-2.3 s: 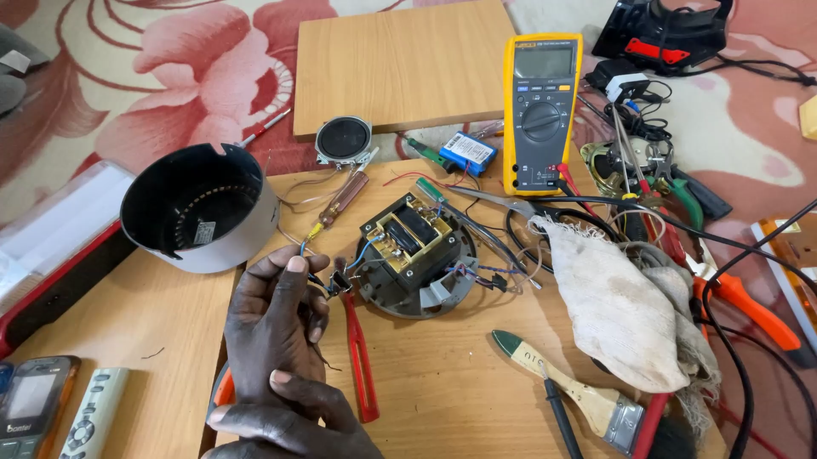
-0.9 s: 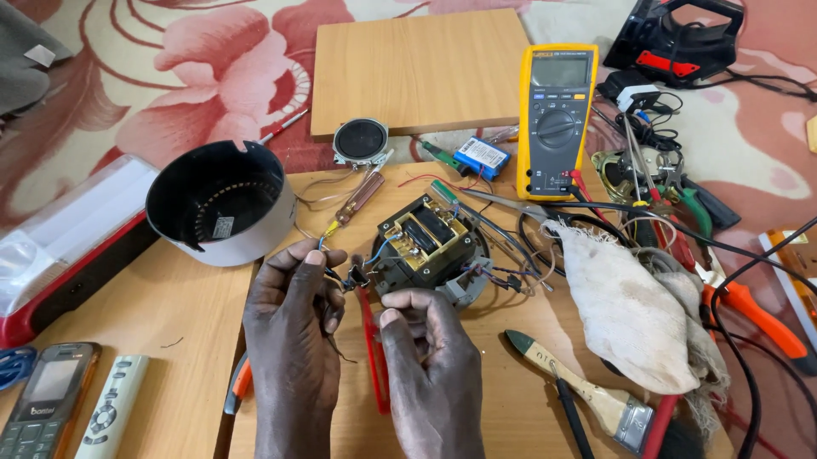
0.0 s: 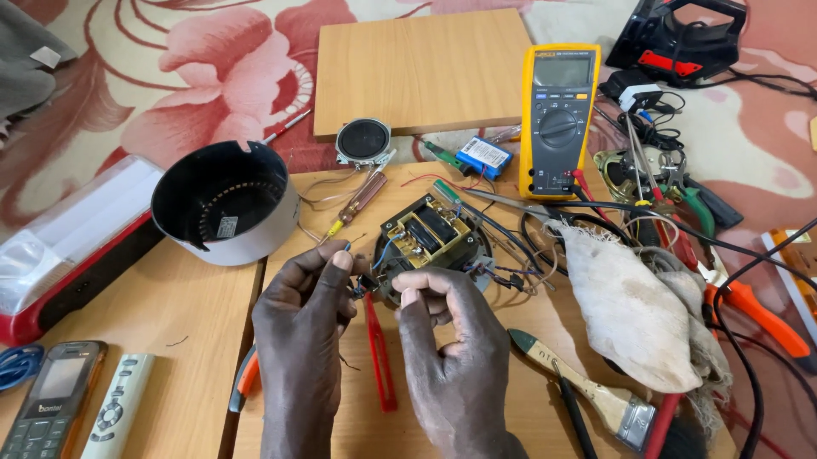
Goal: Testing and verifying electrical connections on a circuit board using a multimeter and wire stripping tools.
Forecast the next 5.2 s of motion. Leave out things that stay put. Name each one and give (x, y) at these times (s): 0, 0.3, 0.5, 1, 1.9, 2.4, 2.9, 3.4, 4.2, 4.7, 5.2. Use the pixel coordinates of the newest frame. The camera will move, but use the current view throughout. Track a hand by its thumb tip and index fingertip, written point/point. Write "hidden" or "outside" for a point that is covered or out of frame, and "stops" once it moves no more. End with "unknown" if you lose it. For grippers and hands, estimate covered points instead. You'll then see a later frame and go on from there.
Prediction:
small black switch with thin wires: (361, 283) (363, 281) (369, 278) (383, 274) (387, 276) (383, 276) (382, 276) (380, 280) (382, 282) (387, 285) (388, 288)
left hand: (340, 259)/(341, 247) (350, 267)/(352, 260) (362, 273)/(359, 265) (380, 286)/(373, 277) (380, 282)/(373, 288) (374, 283)/(371, 285) (373, 282)/(370, 283) (370, 286)/(366, 278) (375, 286)/(364, 287) (380, 292)/(373, 287) (380, 295)/(373, 288)
right hand: (407, 302)/(403, 285) (409, 289)/(411, 268) (409, 282)/(410, 259) (407, 286)/(416, 271) (422, 290)/(423, 269) (413, 284)/(410, 259) (418, 281)/(403, 264) (410, 286)/(391, 283) (393, 304)/(418, 260) (414, 296)/(425, 256) (395, 296)/(406, 276)

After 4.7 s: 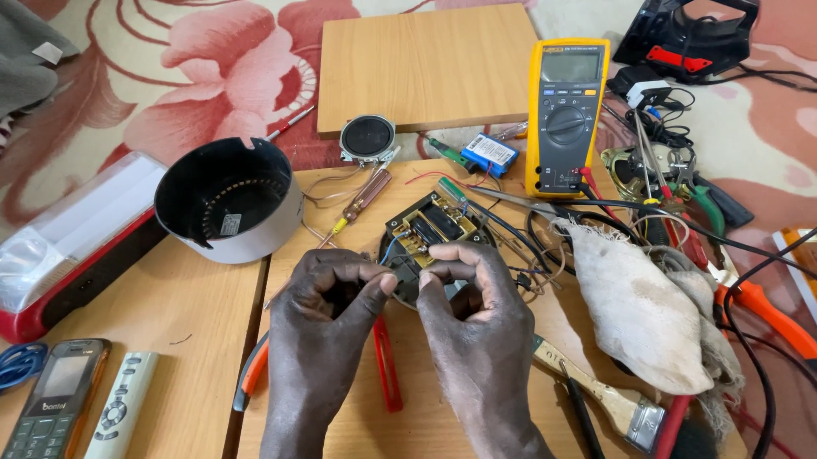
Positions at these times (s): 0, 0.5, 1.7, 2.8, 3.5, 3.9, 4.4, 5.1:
right hand: (425, 292)/(435, 251) (405, 291)/(416, 271) (428, 280)/(429, 266) (414, 287)/(416, 271) (421, 283)/(421, 254) (420, 289)/(416, 258) (418, 290)/(417, 259) (425, 276)/(413, 258)

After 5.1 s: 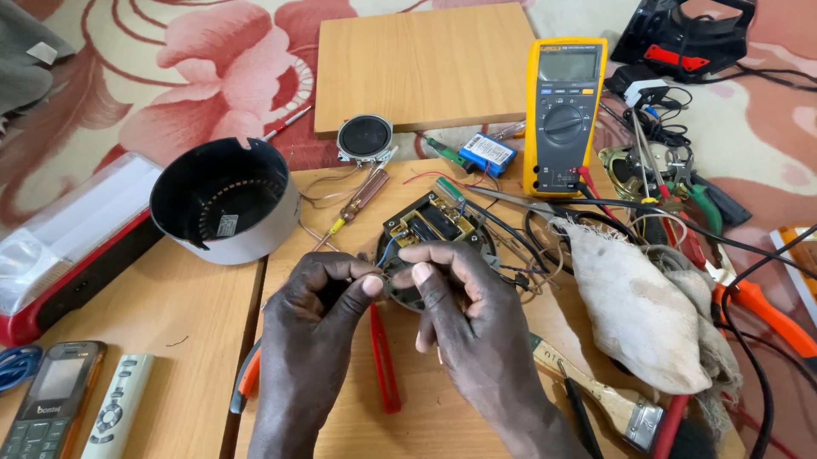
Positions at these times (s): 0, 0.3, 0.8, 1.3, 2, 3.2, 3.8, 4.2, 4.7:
small black switch with thin wires: (384, 279) (385, 276) (360, 273) (360, 271) (371, 282) (372, 286) (379, 286) (380, 288) (386, 283)
left hand: (377, 287)/(372, 283) (378, 287)/(370, 282) (317, 264)/(323, 256) (309, 258)/(319, 255) (340, 269)/(343, 257) (347, 281)/(351, 278) (370, 297)/(369, 283) (373, 299)/(369, 286) (368, 290)/(362, 284)
right hand: (420, 276)/(408, 258) (434, 281)/(431, 258) (394, 300)/(397, 283) (332, 370)/(330, 347) (391, 309)/(403, 279) (379, 319)/(389, 279) (390, 310)/(387, 295) (387, 309)/(386, 293) (407, 301)/(406, 287)

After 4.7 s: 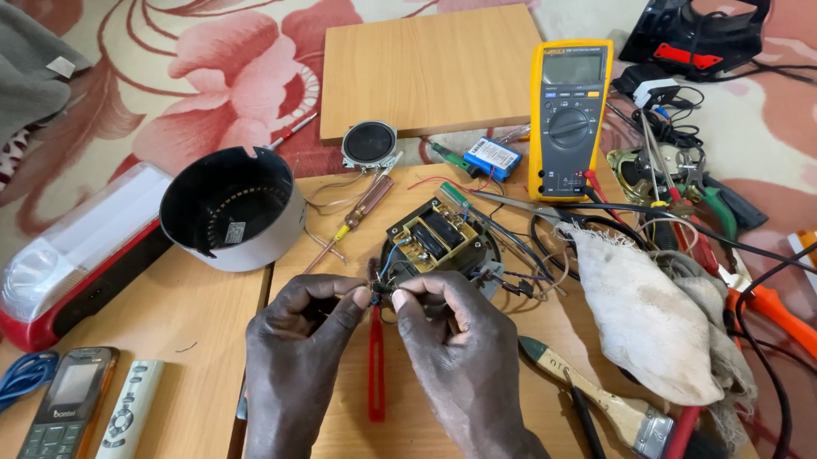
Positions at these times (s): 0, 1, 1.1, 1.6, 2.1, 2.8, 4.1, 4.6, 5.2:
left hand: (363, 300)/(358, 293) (378, 303)/(373, 301) stops

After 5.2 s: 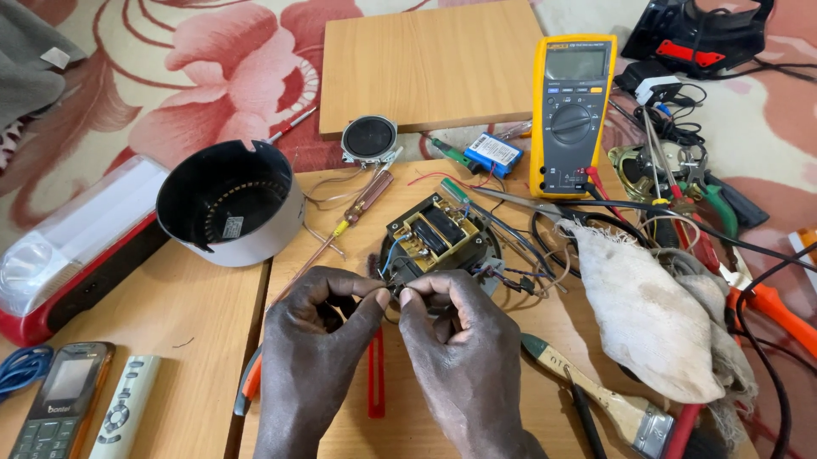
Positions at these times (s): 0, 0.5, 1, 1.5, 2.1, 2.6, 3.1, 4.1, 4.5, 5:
left hand: (382, 302)/(377, 300) (383, 303)/(378, 300) (382, 302)/(378, 301) (360, 287)/(340, 279) (369, 293)/(362, 276) (386, 302)/(381, 298) (391, 312)/(390, 305) (387, 302)/(390, 304) (388, 305)/(387, 302) (385, 305)/(391, 294)
right hand: (407, 309)/(412, 293) (408, 308)/(413, 293) (406, 307)/(413, 296) (394, 317)/(392, 290) (407, 305)/(402, 313) (411, 304)/(411, 277) (411, 301)/(410, 281) (412, 299)/(420, 285) (404, 300)/(401, 290) (407, 310)/(405, 296)

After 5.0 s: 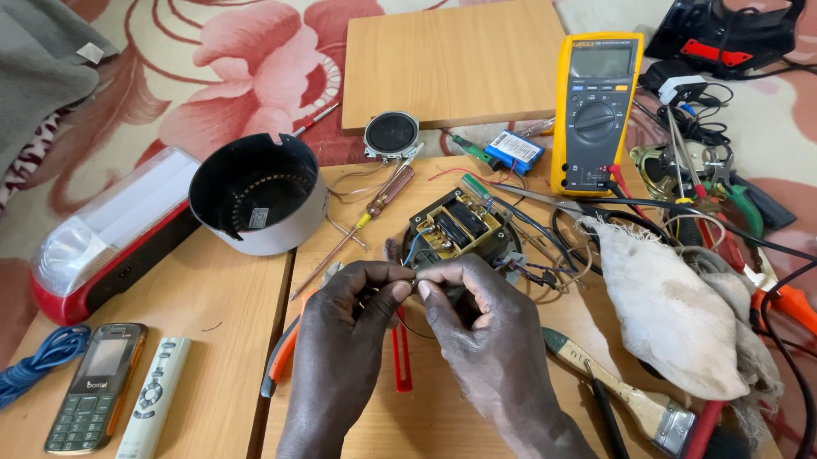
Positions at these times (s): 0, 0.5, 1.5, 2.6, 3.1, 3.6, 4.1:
right hand: (426, 297)/(425, 282) (426, 302)/(424, 284) (436, 280)/(443, 301) (441, 287)/(438, 269) (431, 284)/(432, 268) (429, 294)/(441, 255) (430, 296)/(445, 254)

